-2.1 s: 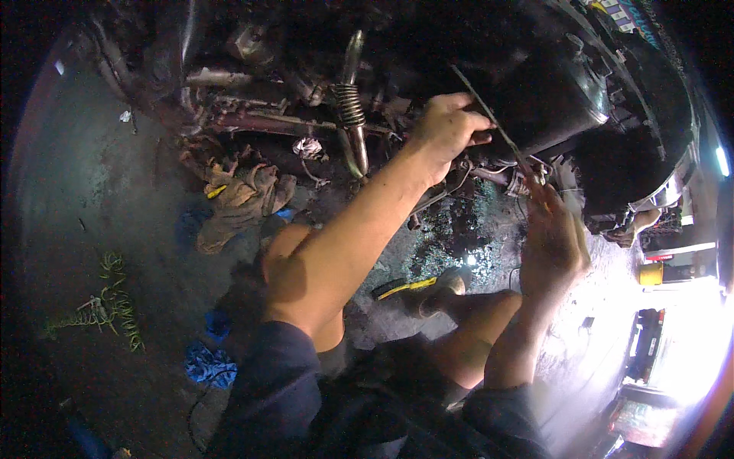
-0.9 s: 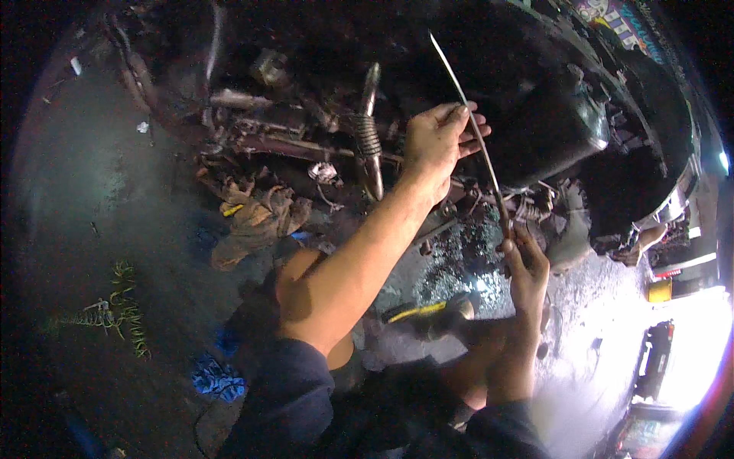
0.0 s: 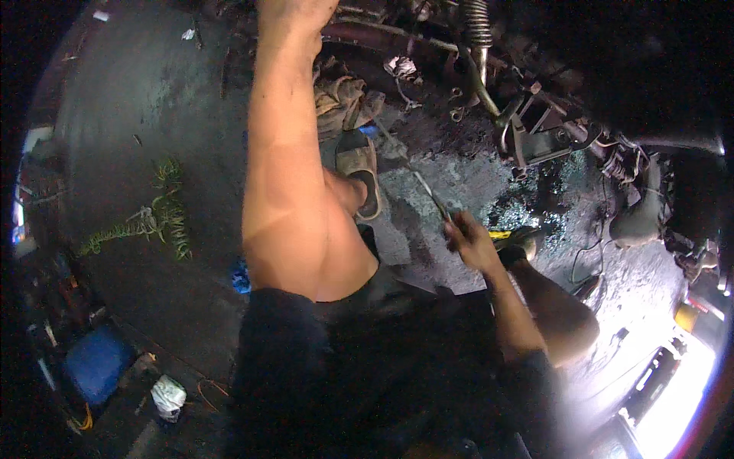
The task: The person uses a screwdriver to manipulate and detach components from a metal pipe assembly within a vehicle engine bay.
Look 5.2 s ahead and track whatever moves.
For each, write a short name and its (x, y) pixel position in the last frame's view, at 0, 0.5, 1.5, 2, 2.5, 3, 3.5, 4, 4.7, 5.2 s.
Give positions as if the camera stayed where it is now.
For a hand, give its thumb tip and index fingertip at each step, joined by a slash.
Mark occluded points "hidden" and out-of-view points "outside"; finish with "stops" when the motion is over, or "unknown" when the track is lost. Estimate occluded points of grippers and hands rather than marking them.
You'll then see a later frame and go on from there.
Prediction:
long flathead screwdriver with amber handle: (420, 180) (385, 139) (388, 157) (411, 132) (385, 159) (436, 158) (521, 136) (589, 106) (557, 6) outside
right hand: (448, 225)/(452, 223) (405, 171)/(404, 156) (403, 179)/(407, 180) (419, 163)/(427, 159) (396, 176)/(404, 183) (479, 207)/(480, 226) (542, 273)/(524, 257) (580, 229)/(589, 196) (605, 155)/(623, 97) (525, 26)/outside

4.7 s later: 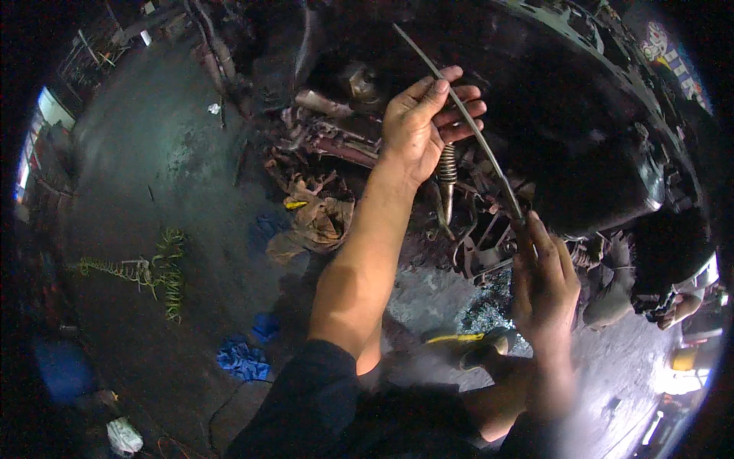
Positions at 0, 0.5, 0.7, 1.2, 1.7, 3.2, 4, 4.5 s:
long flathead screwdriver with amber handle: (491, 158) (432, 111) (441, 109) (468, 139) (467, 137) (425, 107) (397, 96) (370, 125)
left hand: (442, 83)/(458, 75) (408, 66)/(426, 61) (416, 64)/(432, 61) (440, 84)/(458, 84) (435, 73)/(461, 82) (394, 55)/(418, 63) (375, 53)/(396, 60) (341, 81)/(328, 64)
right hand: (525, 260)/(535, 216) (463, 185)/(463, 134) (471, 194)/(472, 144) (495, 220)/(495, 175) (495, 219)/(495, 172) (457, 182)/(450, 143) (421, 168)/(421, 129) (376, 169)/(378, 160)

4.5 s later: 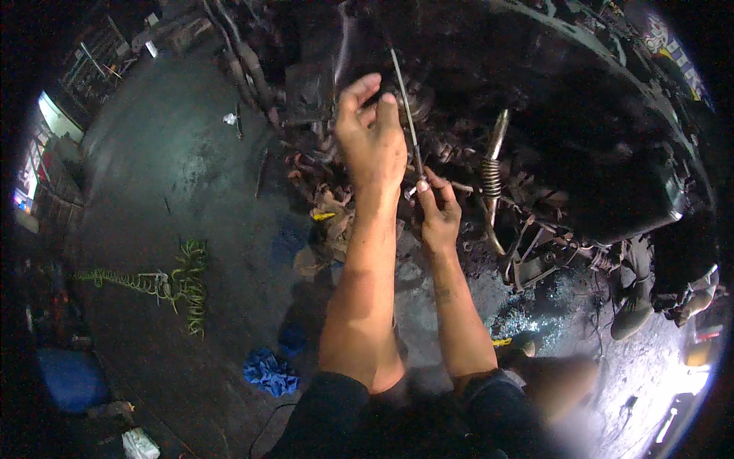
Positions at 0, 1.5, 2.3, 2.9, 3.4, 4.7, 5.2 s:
long flathead screwdriver with amber handle: (413, 135) (420, 118) (403, 70) (414, 105) (433, 130) (398, 157) (391, 157)
left hand: (395, 92)/(379, 73) (389, 89)/(386, 81) (427, 92)/(422, 82) (421, 113)/(419, 96) (425, 88)/(430, 85) (377, 98)/(385, 88) (368, 93)/(375, 79)
right hand: (422, 181)/(422, 171) (434, 171)/(432, 160) (429, 166)/(432, 158) (432, 184)/(432, 167) (438, 182)/(437, 167) (420, 235)/(429, 194) (401, 213)/(404, 168)

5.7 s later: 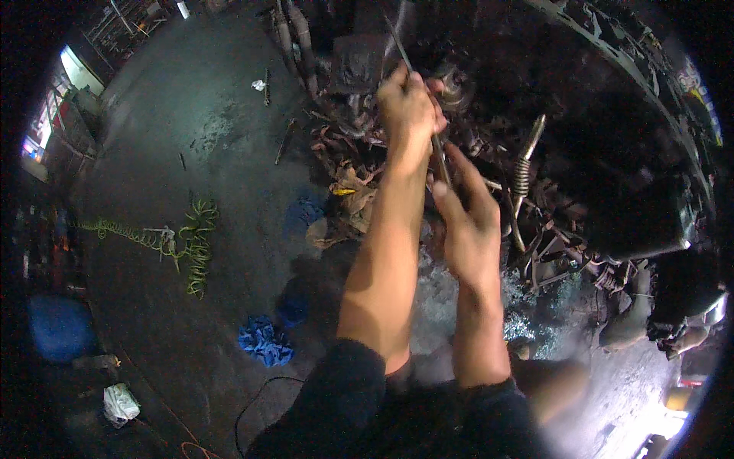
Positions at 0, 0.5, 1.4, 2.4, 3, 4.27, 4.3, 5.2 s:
long flathead screwdriver with amber handle: (434, 129) (432, 131) (402, 97) (432, 108) (409, 88) (416, 99) (415, 97) (402, 94)
left hand: (416, 73)/(421, 67) (414, 67)/(420, 62) (389, 50)/(395, 50) (416, 73)/(419, 63) (402, 66)/(404, 54) (421, 101)/(416, 82) (420, 96)/(416, 78) (398, 84)/(404, 80)
right hand: (440, 184)/(448, 147) (436, 178)/(443, 148) (422, 157)/(426, 133) (438, 164)/(444, 136) (421, 150)/(425, 118) (424, 188)/(429, 165) (423, 182)/(428, 159) (411, 165)/(416, 140)

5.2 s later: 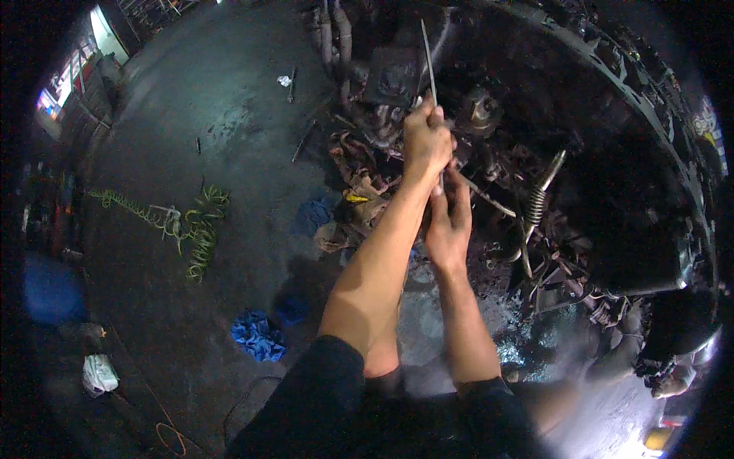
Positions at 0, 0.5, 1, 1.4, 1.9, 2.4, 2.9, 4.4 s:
long flathead screwdriver with amber handle: (436, 110) (430, 105) (433, 93) (446, 111) (461, 99) (446, 128) (528, 265) (659, 352)
left hand: (433, 100)/(438, 96) (424, 94)/(430, 90) (436, 90)/(446, 87) (445, 99)/(450, 90) (462, 96)/(462, 81) (448, 115)/(444, 103) (495, 134)/(503, 136) (563, 282)/(559, 263)
right hand: (437, 180)/(444, 156) (427, 175)/(435, 153) (438, 171)/(444, 149) (444, 181)/(452, 159) (453, 181)/(461, 160) (455, 204)/(466, 179) (522, 349)/(541, 308) (623, 391)/(634, 383)

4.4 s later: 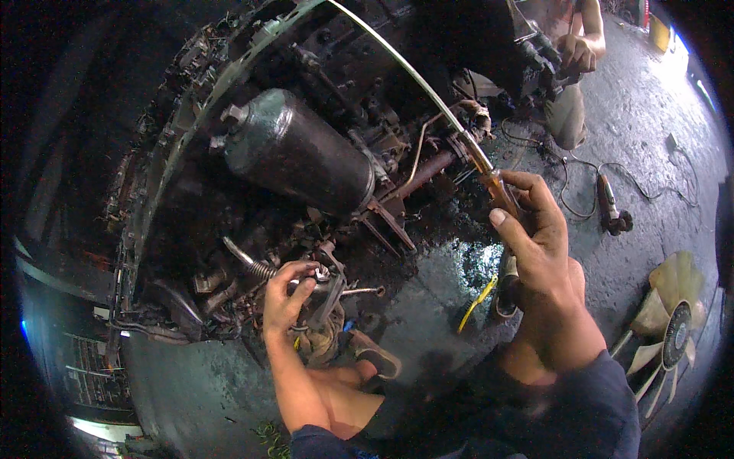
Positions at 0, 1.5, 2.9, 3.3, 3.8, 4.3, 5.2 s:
long flathead screwdriver with amber handle: (455, 123) (432, 156) (434, 162) (462, 209) (458, 196) (452, 199) (464, 224)
left hand: (314, 283)/(313, 268) outside/(342, 437) outside/(366, 449) outside outside outside/(343, 458) (287, 274)/(279, 265)
right hand: (494, 215)/(500, 177) (439, 214)/(458, 188) (436, 220)/(456, 191) (443, 213)/(462, 201) (442, 218)/(460, 189) (440, 217)/(460, 200) (492, 255)/(494, 243)

